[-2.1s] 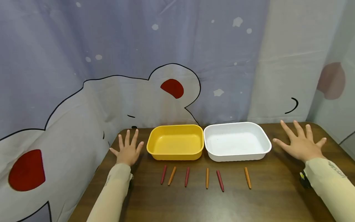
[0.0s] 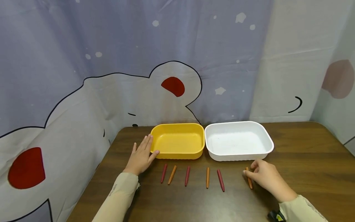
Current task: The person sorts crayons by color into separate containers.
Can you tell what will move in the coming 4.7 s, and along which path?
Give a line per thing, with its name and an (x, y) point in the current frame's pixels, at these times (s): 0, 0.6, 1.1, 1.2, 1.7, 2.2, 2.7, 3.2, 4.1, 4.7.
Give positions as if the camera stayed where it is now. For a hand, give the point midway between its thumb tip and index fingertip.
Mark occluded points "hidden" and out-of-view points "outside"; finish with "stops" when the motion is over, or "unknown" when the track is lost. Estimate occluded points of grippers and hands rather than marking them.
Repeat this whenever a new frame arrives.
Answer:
orange crayon: (249, 178) (251, 178) (245, 175) (242, 175) (227, 170) (212, 159) (196, 146) (183, 140) (169, 144) (157, 146)
right hand: (244, 170) (244, 171) (238, 167) (236, 167) (222, 161) (207, 151) (193, 140) (180, 133) (168, 139) (170, 138)

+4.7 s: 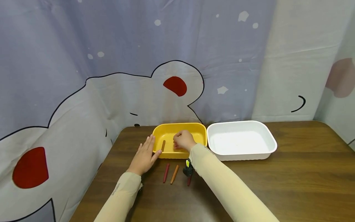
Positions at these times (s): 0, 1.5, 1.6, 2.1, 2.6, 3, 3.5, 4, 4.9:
red crayon: (225, 181) (225, 181) (225, 181) (224, 180) (224, 176) (222, 173) (219, 173) (220, 160) (221, 138)
right hand: (172, 138) (212, 160) (214, 162) (217, 172) (219, 175) (217, 171) (213, 166) (215, 155) (218, 132)

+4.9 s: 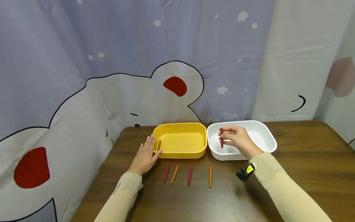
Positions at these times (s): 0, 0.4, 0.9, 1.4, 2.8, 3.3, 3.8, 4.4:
red crayon: (221, 138) (219, 140) (219, 143) stops
right hand: (218, 132) (214, 135) (215, 140) (216, 143) (217, 138) (211, 152) (209, 163) (209, 171)

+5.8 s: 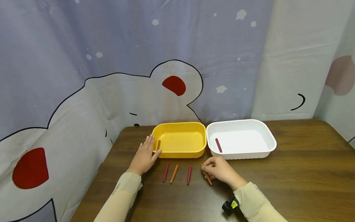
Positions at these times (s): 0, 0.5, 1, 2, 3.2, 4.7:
orange crayon: (207, 175) (201, 171) (193, 158) (181, 139) (163, 146) (163, 146)
right hand: (200, 167) (195, 162) (189, 149) (180, 133) (174, 137) (187, 162)

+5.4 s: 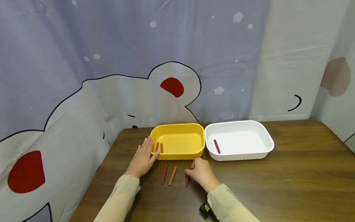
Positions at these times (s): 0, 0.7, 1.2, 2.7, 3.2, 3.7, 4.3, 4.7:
red crayon: (187, 177) (188, 170) (186, 169) (215, 146) (221, 140) (225, 143) (226, 146) (226, 146)
right hand: (188, 172) (189, 172) (185, 170) (210, 139) (217, 133) (220, 138) (221, 142) (222, 142)

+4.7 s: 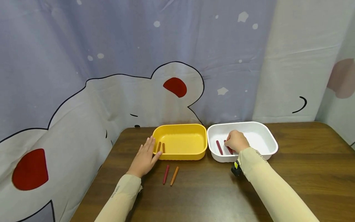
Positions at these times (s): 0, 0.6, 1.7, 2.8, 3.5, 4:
right hand: (224, 143) (222, 137) (186, 164) (176, 170) stops

